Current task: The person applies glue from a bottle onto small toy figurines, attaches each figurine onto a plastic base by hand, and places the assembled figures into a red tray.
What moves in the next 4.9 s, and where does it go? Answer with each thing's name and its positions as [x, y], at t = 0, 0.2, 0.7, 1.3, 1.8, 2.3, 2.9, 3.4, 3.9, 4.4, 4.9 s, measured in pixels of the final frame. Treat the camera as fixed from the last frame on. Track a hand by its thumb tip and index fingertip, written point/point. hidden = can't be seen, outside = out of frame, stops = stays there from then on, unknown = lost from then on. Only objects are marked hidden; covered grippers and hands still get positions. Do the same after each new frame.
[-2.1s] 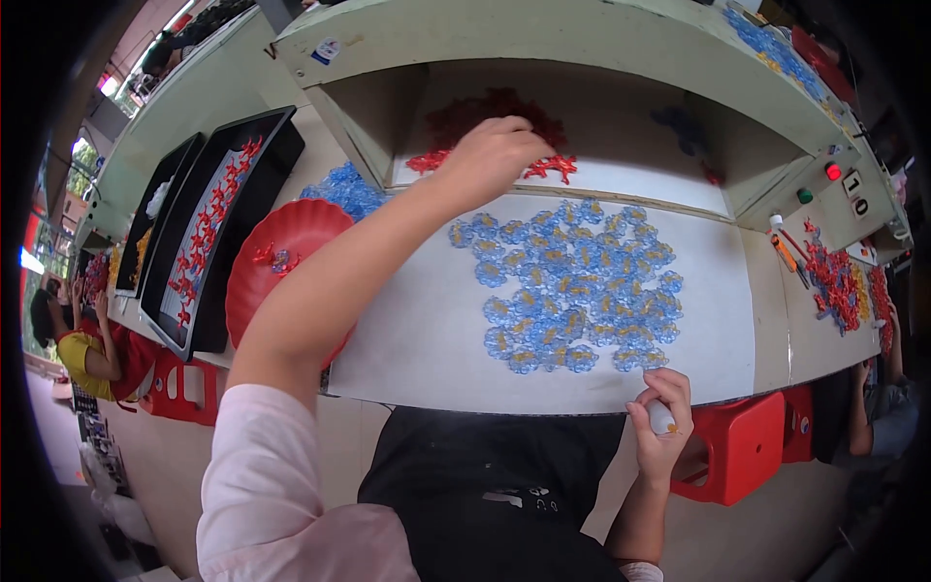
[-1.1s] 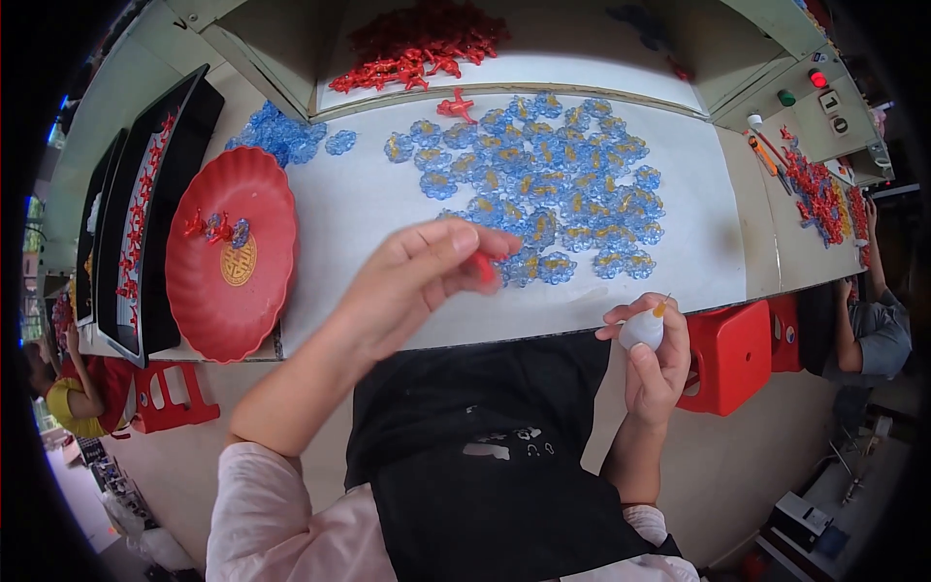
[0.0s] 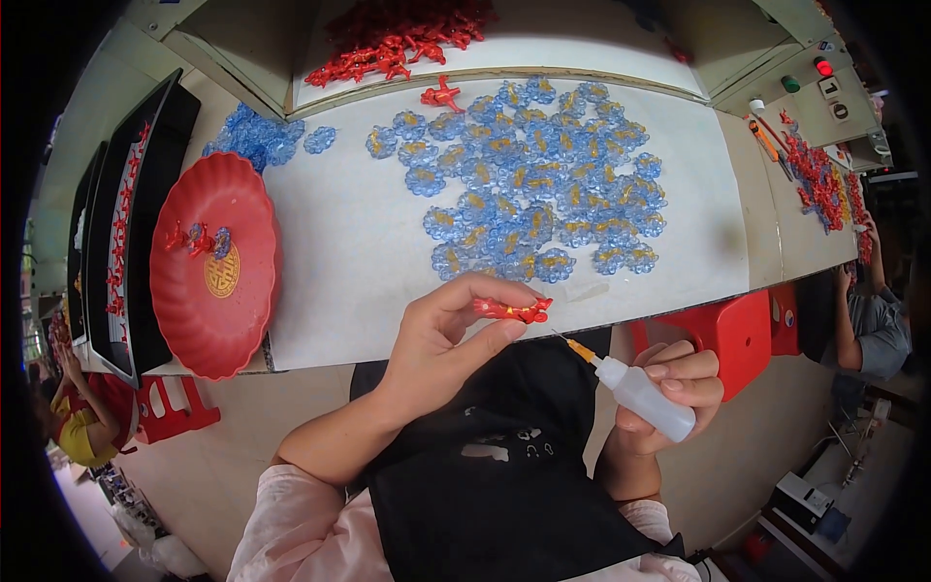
glue bottle with orange nozzle: [644, 399] [636, 399] [626, 400] [645, 395] [640, 385] [726, 198] [713, 260] [680, 387] [608, 381] [614, 389] [613, 397]
red horse figurine: [514, 310] [520, 317] [521, 319] [531, 316] [538, 318] [478, 239] [504, 269] [531, 320] [526, 352] [534, 356] [536, 356]
translucent blue plastic base: [649, 164] [649, 164] [649, 164] [649, 164] [649, 164] [649, 164] [678, 234] [654, 349] [577, 374] [576, 381] [568, 386]
left hand: [516, 329]/[526, 300] [524, 336]/[532, 310] [525, 337]/[529, 314] [530, 329]/[539, 303] [534, 325]/[545, 303] [485, 236]/[492, 211] [513, 270]/[519, 245] [522, 342]/[539, 318] [508, 380]/[528, 350] [522, 383]/[537, 357] [529, 378]/[540, 359]
right hand: [607, 432]/[666, 383] [591, 429]/[653, 389] [582, 423]/[640, 387] [603, 420]/[663, 383] [593, 406]/[653, 374] [705, 200]/[714, 185] [690, 256]/[697, 232] [644, 359]/[653, 347] [557, 395]/[563, 374] [561, 390]/[560, 375] [568, 394]/[554, 383]

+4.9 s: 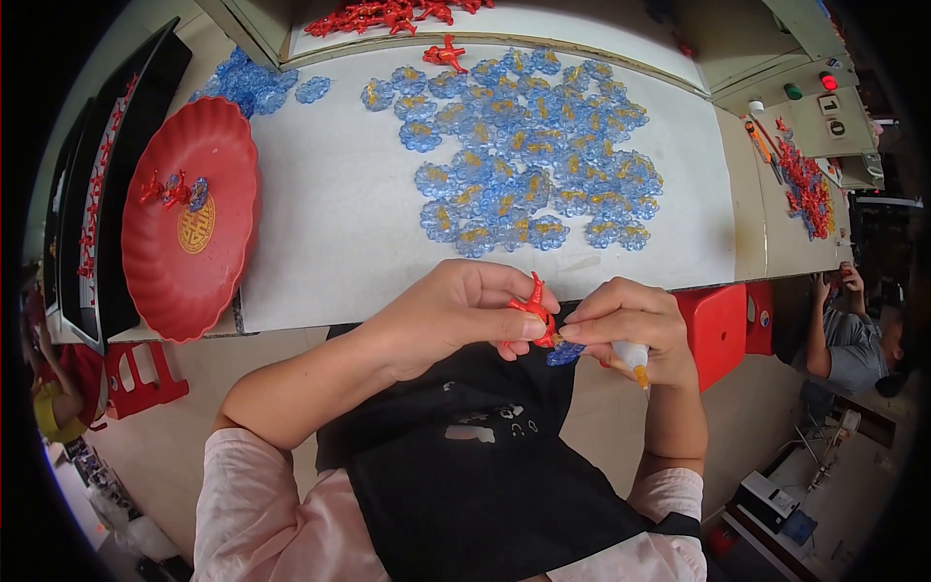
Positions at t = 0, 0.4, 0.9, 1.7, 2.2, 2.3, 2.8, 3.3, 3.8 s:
glue bottle with orange nozzle: [630, 354] [627, 344] [622, 347] [539, 401] [719, 298] [732, 289] [726, 323] [702, 329] [643, 358]
red horse figurine: [535, 313] [539, 301] [542, 295] [144, 244] hidden hidden hidden [150, 222] [150, 222]
red horse figurine: [444, 55] [444, 55] [444, 55] [444, 55] [444, 55] [444, 55] outside [494, 254] [506, 280]
translucent blue plastic base: [564, 351] [567, 341] [567, 335] [153, 248] hidden hidden hidden [169, 221] [169, 221]
left hand: [542, 327]/[550, 309] [549, 326]/[559, 299] [543, 331]/[553, 302] [99, 289]/[92, 263] outside outside outside [511, 260]/[521, 228] [528, 287]/[536, 250]
right hand: [577, 351]/[569, 334] [577, 338]/[568, 321] [567, 340]/[563, 315] [473, 370]/[485, 334] [664, 280]/[696, 237] [688, 275]/[719, 238] [701, 344]/[734, 294] [689, 348]/[711, 313] [593, 379]/[659, 346]

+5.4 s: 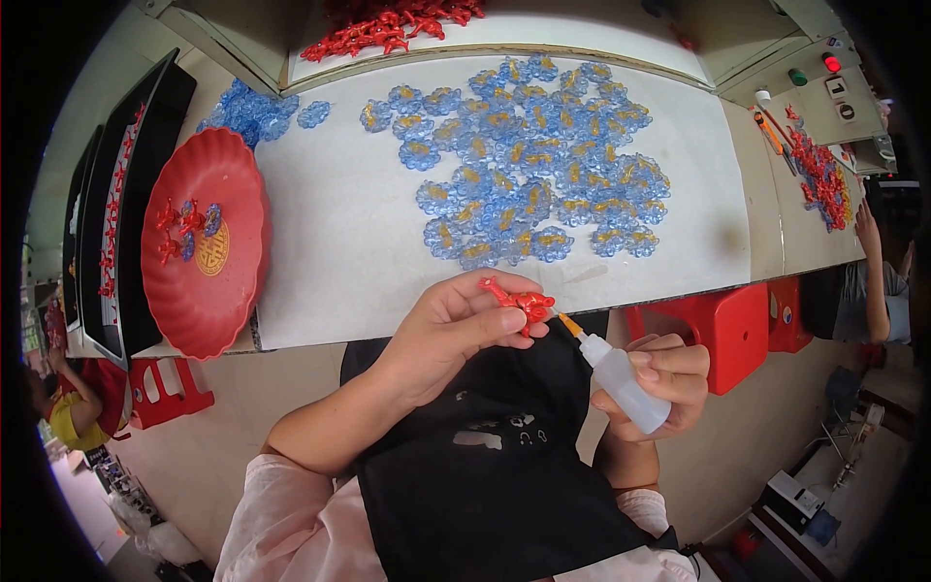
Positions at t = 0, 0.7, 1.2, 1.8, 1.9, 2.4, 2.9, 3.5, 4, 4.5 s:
glue bottle with orange nozzle: [626, 386] [721, 193] [705, 227] [655, 384] [626, 374] [579, 384] [579, 381] [592, 378] [567, 382] [423, 475]
red horse figurine: hidden [471, 257] [490, 262] [520, 306] [517, 316] [519, 328] [520, 325] [539, 322] [530, 317] [442, 333]
translucent blue plastic base: [655, 188] [655, 188] [672, 206] [620, 346] [589, 345] [553, 361] [551, 361] [564, 362] [551, 357] [479, 366]
right hand: [577, 399]/[639, 371] [708, 187]/[717, 173] [701, 225]/[692, 194] [611, 354]/[622, 339] [572, 367]/[581, 351] [522, 374]/[520, 360] [531, 373]/[519, 359] [546, 372]/[531, 361] [529, 368]/[516, 357] [393, 430]/[357, 426]

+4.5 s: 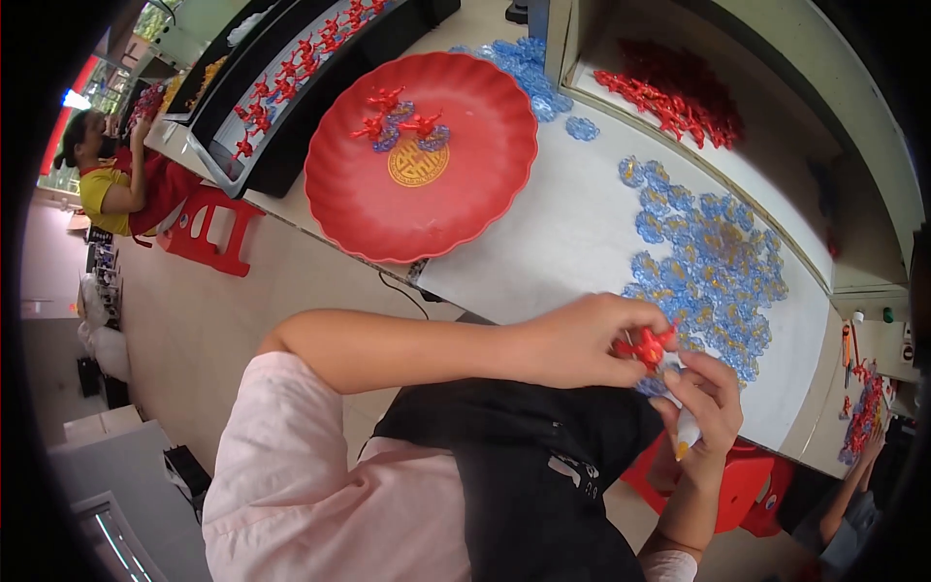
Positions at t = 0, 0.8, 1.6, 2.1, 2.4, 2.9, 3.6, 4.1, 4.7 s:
glue bottle with orange nozzle: [688, 426] [774, 398] [768, 410] [766, 426] [758, 425] [753, 425] [765, 424] [760, 379] [765, 424]
red horse figurine: [646, 346] hidden [347, 154] stops
red horse figurine: hidden hidden [733, 311] [728, 343] [729, 348] [729, 350] [729, 341] [727, 311] [723, 354]
translucent blue plastic base: [655, 383] hidden [365, 166] stops
translucent blue plastic base: [735, 360] [735, 360] [735, 360] [735, 360] [735, 360] [735, 360] [735, 360] [733, 361] [700, 422]
left hand: [641, 373]/[662, 349] [713, 93]/[696, 61] [727, 313]/[728, 296] [723, 349]/[729, 334] [723, 354]/[731, 340] [722, 355]/[731, 341] [726, 340]/[729, 333] [725, 308]/[726, 299] [722, 355]/[725, 350]
right hand: [659, 393]/[665, 377] [750, 378]/[772, 362] [757, 417]/[773, 400] [749, 433]/[776, 425] [737, 432]/[766, 423] [730, 429]/[761, 421] [740, 421]/[772, 418] [757, 370]/[773, 357] [740, 407]/[749, 397]

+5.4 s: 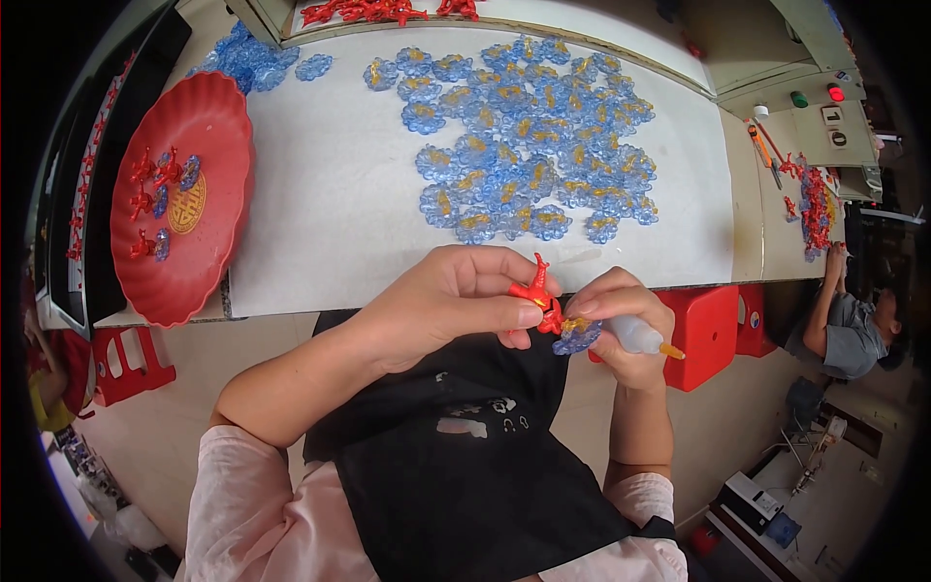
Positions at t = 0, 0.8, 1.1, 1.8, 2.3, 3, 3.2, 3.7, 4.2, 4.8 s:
glue bottle with orange nozzle: [636, 335] [626, 359] [614, 371] [593, 369] [551, 447] [677, 326] [680, 296] [700, 369] [650, 377] [659, 371]
red horse figurine: [540, 298] [540, 298] [540, 306] [524, 299] [204, 145] [194, 131] [191, 128] [186, 122] stops
red horse figurine: hidden hidden hidden hidden hidden outside outside [558, 260] [550, 269] [555, 269]
translucent blue plastic base: [576, 336] [560, 342] [554, 352] [543, 342] [231, 140] [216, 132] [213, 131] stops
left hand: [538, 310]/[551, 292] [541, 317]/[545, 297] [537, 321]/[542, 308] [508, 343]/[522, 308] [143, 218]/[134, 173] outside outside [550, 272]/[557, 238] [541, 285]/[556, 253] [547, 278]/[559, 256]
right hand: [569, 342]/[581, 313] [564, 342]/[566, 323] [556, 354]/[554, 335] [535, 351]/[531, 332] [476, 404]/[497, 372] [643, 326]/[683, 296] [658, 315]/[685, 268] [683, 396]/[722, 355] [607, 402]/[669, 370] [618, 391]/[679, 362]

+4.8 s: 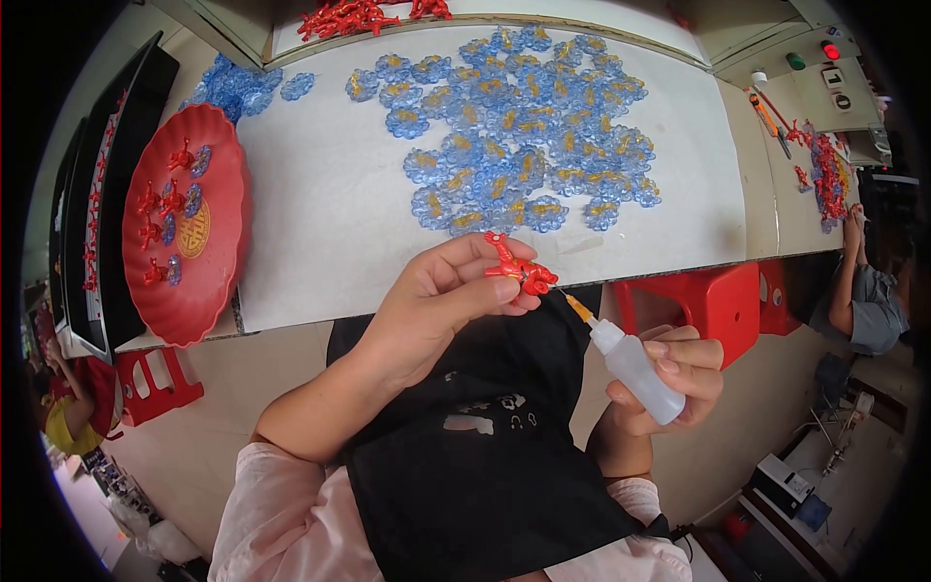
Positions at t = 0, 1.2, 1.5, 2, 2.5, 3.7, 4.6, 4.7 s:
glue bottle with orange nozzle: [637, 372] [687, 258] [668, 331] [625, 360] [618, 363] [598, 382] [437, 463] [498, 431]
red horse figurine: [522, 271] [544, 220] [539, 263] [519, 312] [522, 310] [525, 320] [233, 335] [143, 251]
translucent blue plastic base: [646, 192] [646, 220] [642, 297] [580, 340] [574, 347] [560, 350] [422, 277] [252, 195]
left hand: [511, 282]/[528, 257] [533, 219]/[547, 206] [527, 267]/[547, 250] [516, 326]/[528, 311] [521, 329]/[531, 310] [526, 338]/[535, 322] [237, 364]/[227, 310] [157, 280]/[141, 242]
right hand: [593, 394]/[660, 362] [666, 254]/[675, 219] [647, 306]/[657, 287] [561, 349]/[569, 334] [560, 348]/[563, 334] [552, 366]/[546, 355] [390, 407]/[369, 404] [433, 372]/[425, 359]

